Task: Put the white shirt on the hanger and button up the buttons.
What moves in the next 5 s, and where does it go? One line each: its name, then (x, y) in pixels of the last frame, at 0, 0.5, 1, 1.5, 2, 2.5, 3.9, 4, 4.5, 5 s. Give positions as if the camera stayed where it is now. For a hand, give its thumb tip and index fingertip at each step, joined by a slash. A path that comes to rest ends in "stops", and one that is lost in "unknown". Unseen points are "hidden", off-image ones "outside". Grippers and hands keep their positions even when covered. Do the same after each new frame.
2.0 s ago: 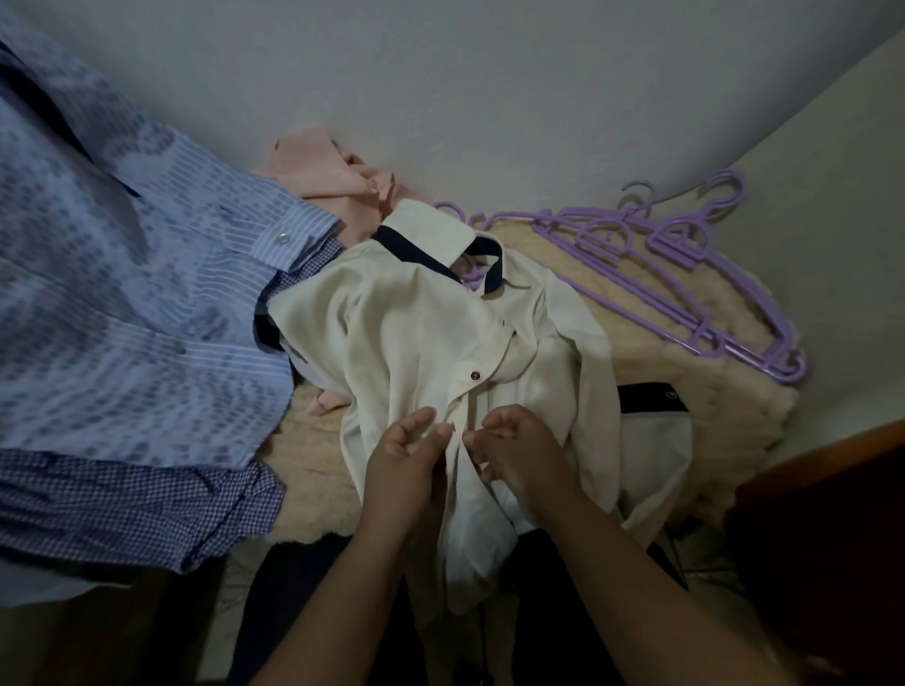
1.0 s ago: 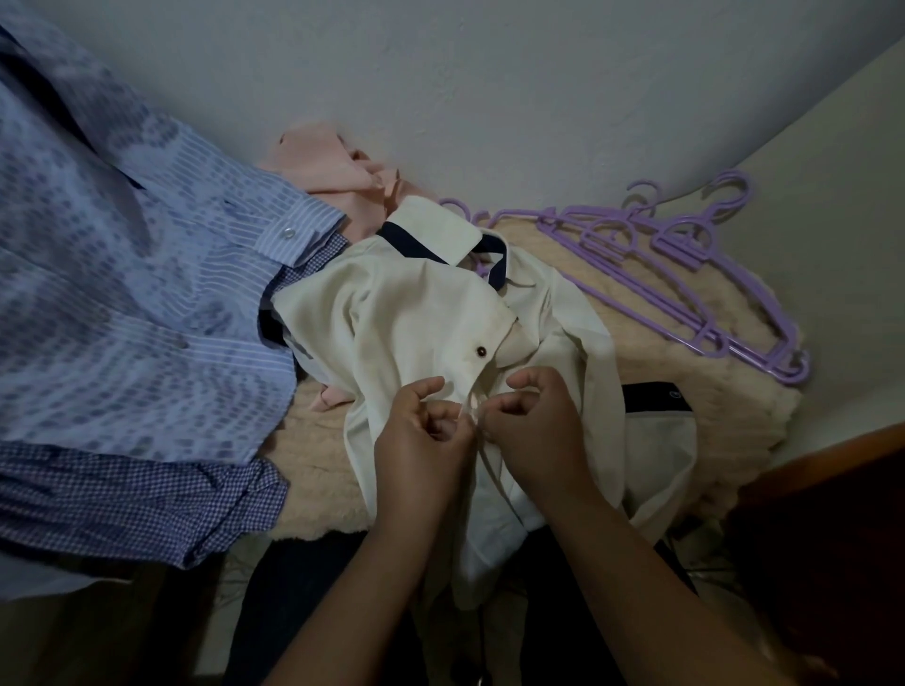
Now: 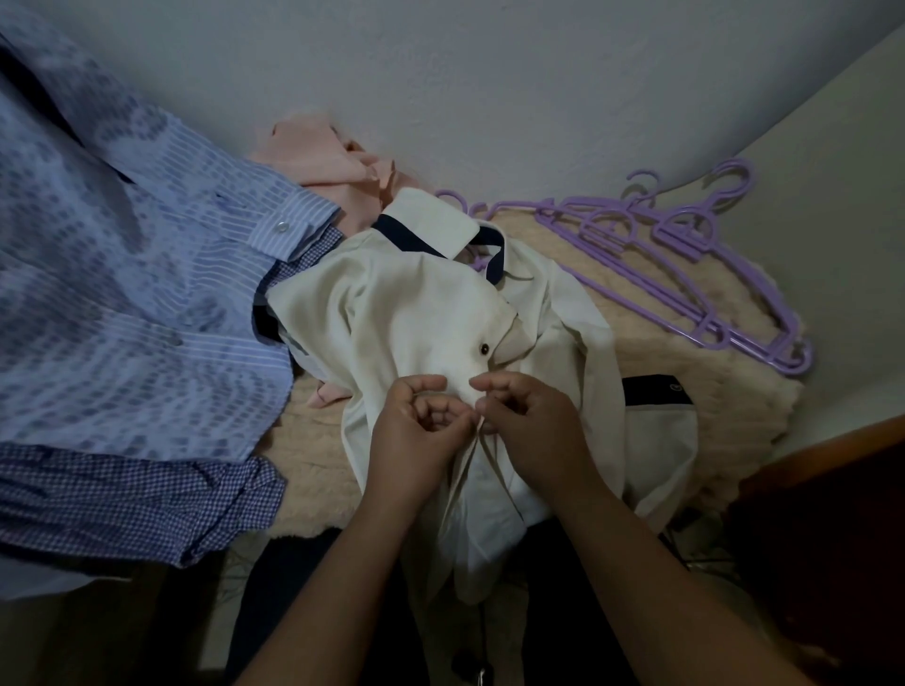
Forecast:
white shirt with navy collar trim: (455, 376) (454, 378) (471, 378) (471, 383) (472, 386) (468, 390) (476, 391) stops
left hand: (472, 413)/(445, 382) (465, 410)/(440, 406) (445, 365)/(431, 363) (459, 361)/(444, 351) (464, 364)/(450, 360) (466, 365)/(445, 356) (470, 373)/(457, 364) (471, 375)/(459, 365) stops
right hand: (479, 400)/(467, 385) (483, 410)/(472, 408) (519, 357)/(524, 346) (490, 364)/(488, 347) (482, 374)/(473, 352) (478, 370)/(476, 355) (485, 379)/(488, 371) (485, 382)/(489, 374) (480, 367)/(470, 351) (492, 366)/(510, 363)

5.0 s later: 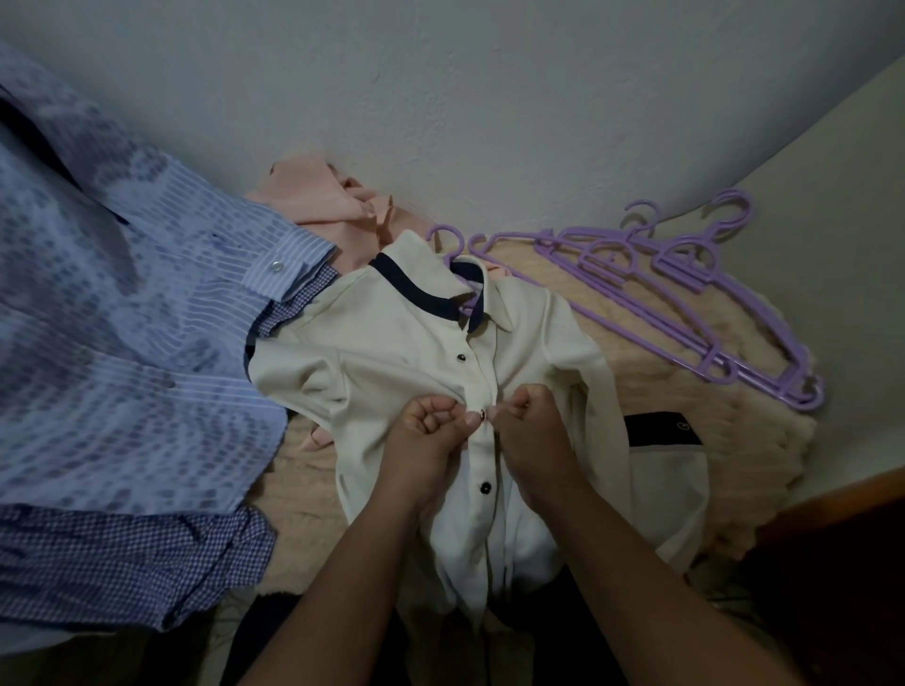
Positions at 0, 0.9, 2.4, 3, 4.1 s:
white shirt with navy collar trim: (479, 438) (476, 441) (456, 452) (486, 367) (512, 359)
left hand: (475, 418)/(458, 405) (472, 419)/(457, 408) (402, 435)/(401, 438) (426, 296)/(398, 204) (512, 385)/(514, 363)
right hand: (491, 407)/(510, 405) (480, 409)/(514, 404) (489, 429)/(478, 423) (549, 243)/(540, 215) (551, 386)/(542, 356)

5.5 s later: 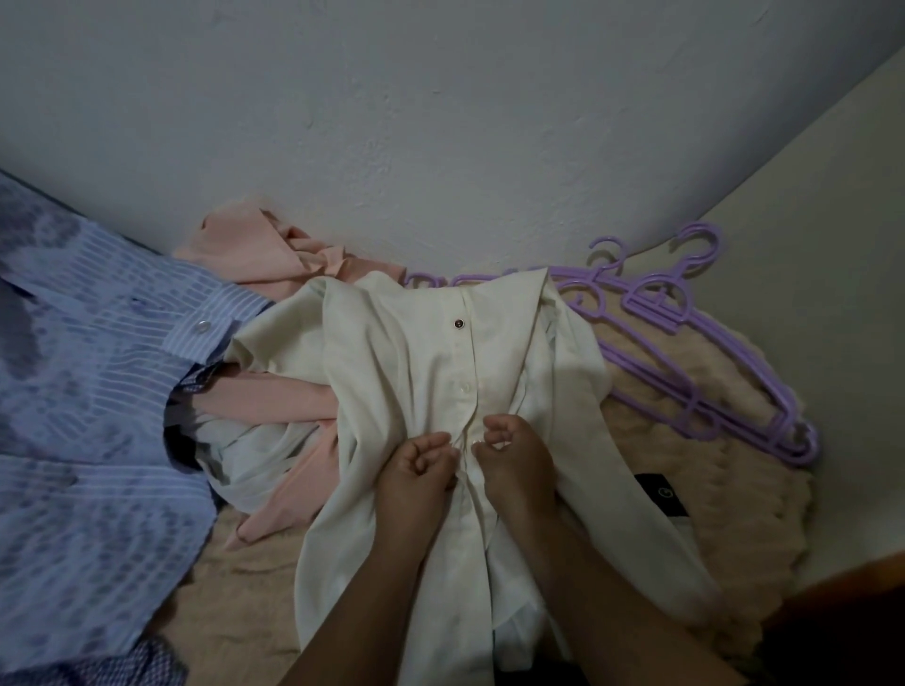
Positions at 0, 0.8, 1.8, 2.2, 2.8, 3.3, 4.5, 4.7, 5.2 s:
white shirt with navy collar trim: (464, 438) (466, 442) (463, 447) (465, 447) (465, 447) (467, 475) (479, 530) (484, 524) (463, 443)
left hand: (453, 450)/(450, 438) (461, 461)/(458, 440) (468, 468)/(457, 444) (469, 468)/(459, 450) (465, 463)/(456, 452) (495, 558)/(460, 523) (460, 569)/(452, 549) (462, 476)/(450, 452) (440, 307)/(415, 261)
right hand: (476, 442)/(481, 421) (477, 452)/(470, 449) (478, 460)/(470, 450) (483, 464)/(471, 455) (486, 461)/(474, 455) (529, 541)/(518, 524) (533, 613)/(543, 592) (529, 504)/(539, 475) (493, 309)/(511, 284)

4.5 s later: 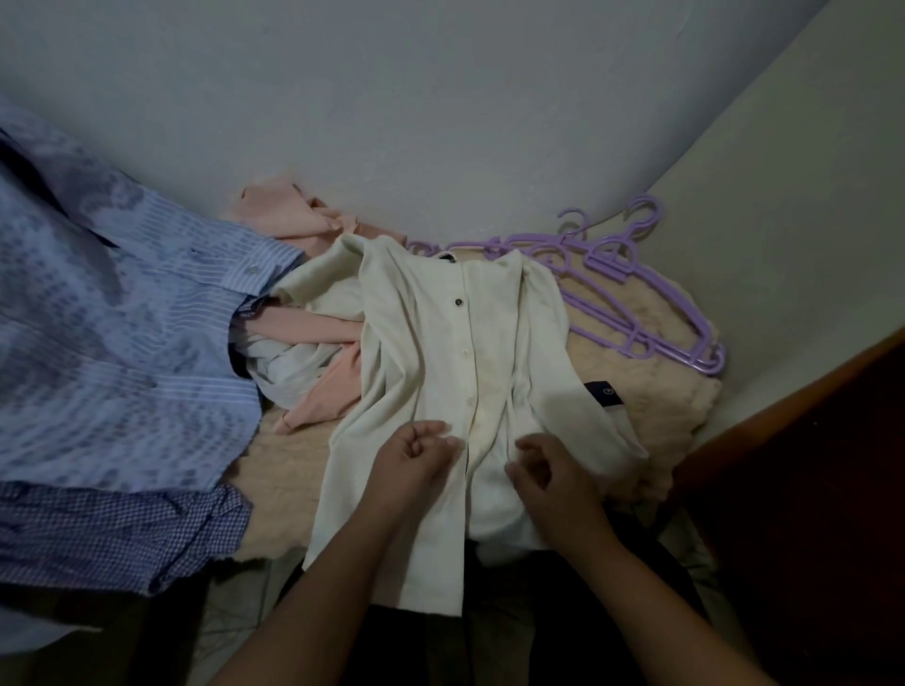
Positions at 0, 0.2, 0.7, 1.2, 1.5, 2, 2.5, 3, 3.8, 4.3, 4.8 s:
white shirt with navy collar trim: (467, 410) (470, 400) (455, 363) (444, 398) (444, 398) (446, 397) (446, 380) (465, 298) (522, 400) (498, 424) (436, 430)
purple plastic hanger: (424, 250) (424, 250) (424, 250) (444, 313) (444, 310) (445, 326) (443, 307) (468, 134) (502, 17) (482, 36) (442, 257)
left hand: (453, 439)/(447, 428) (454, 366)/(445, 350) (436, 258)/(416, 223) (411, 320)/(394, 310) (410, 290)/(392, 268) (385, 280)/(393, 268) (379, 261)/(387, 242) (408, 32)/outside outside outside (347, 217)/(357, 216)
right hand: (506, 462)/(512, 446) (503, 387)/(510, 365) (478, 257)/(493, 240) (488, 328)/(499, 314) (468, 294)/(483, 277) (423, 303)/(426, 253) (427, 284)/(417, 213) (461, 82)/outside unknown

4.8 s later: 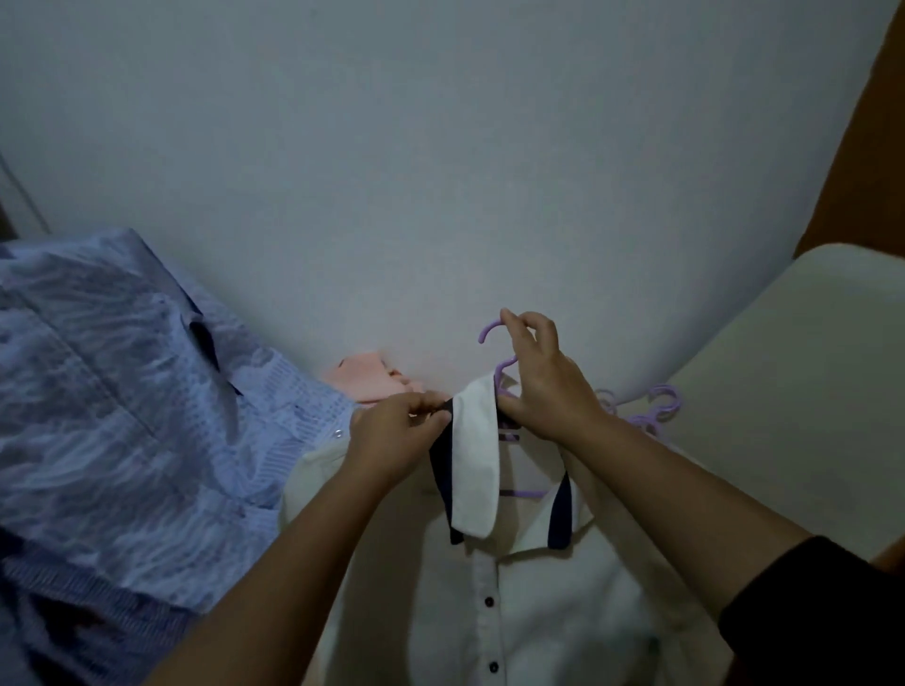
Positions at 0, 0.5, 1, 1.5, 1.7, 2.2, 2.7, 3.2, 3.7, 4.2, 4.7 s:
white shirt with navy collar trim: (495, 587) (472, 589) (479, 602) (477, 607) (477, 604) (476, 601) (476, 601) (476, 601) (477, 603) (478, 601) (483, 575)
purple plastic hanger: (508, 440) (474, 462) (480, 463) (480, 463) (480, 463) (480, 463) (480, 463) (480, 463) (480, 463) (480, 463) (488, 459)
left hand: (441, 404)/(445, 401) (419, 451)/(426, 447) (467, 548)/(466, 546) (452, 560)/(446, 546) (456, 558)/(447, 545) (463, 554)/(451, 539) (468, 558)/(455, 541) (470, 564)/(460, 547) (473, 560)/(459, 542) (461, 550)/(454, 541) (474, 443)/(452, 446)
right hand: (492, 383)/(502, 311) (493, 454)/(495, 416) (490, 557)/(477, 549) (477, 561)/(469, 558) (476, 556)/(470, 563) (474, 548)/(466, 549) (477, 555)/(471, 549) (477, 552)/(483, 546) (480, 551)/(489, 544) (493, 558)/(490, 542) (503, 461)/(506, 464)

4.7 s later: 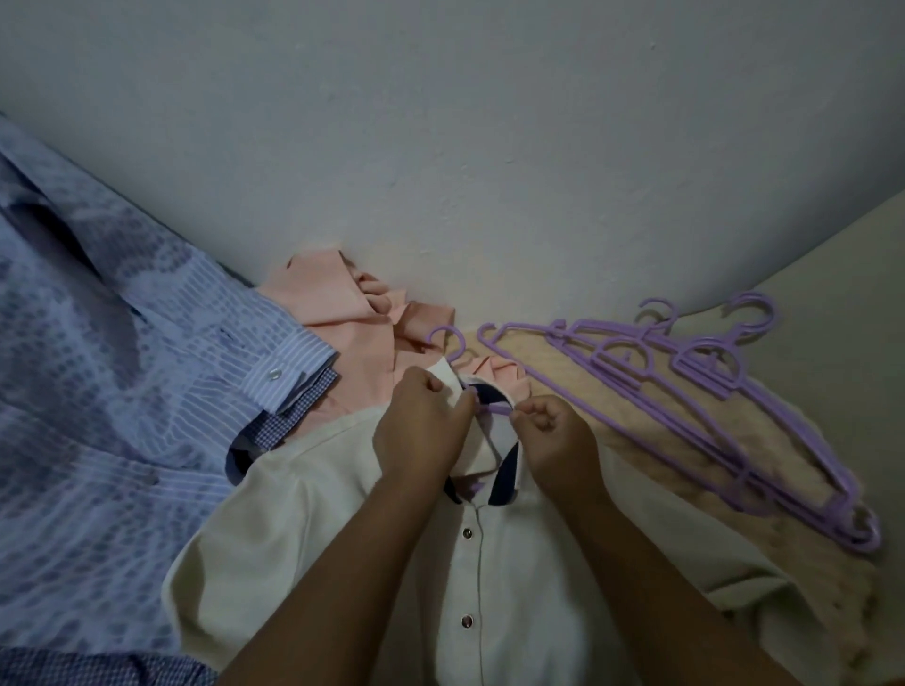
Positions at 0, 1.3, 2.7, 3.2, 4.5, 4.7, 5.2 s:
white shirt with navy collar trim: (478, 573) (469, 631) (457, 608) (470, 569) (457, 504) (479, 429) hidden
purple plastic hanger: (491, 412) (464, 462) (453, 449) (458, 445) (467, 236) outside hidden
left hand: (470, 386)/(440, 389) (370, 477)/(427, 433) (381, 402)/(378, 384) (468, 414)/(467, 338) (480, 249)/(445, 143) outside unknown
right hand: (512, 411)/(516, 417) (525, 471)/(500, 458) (495, 409)/(491, 396) (508, 418)/(508, 403) (610, 266)/(632, 197) outside unknown

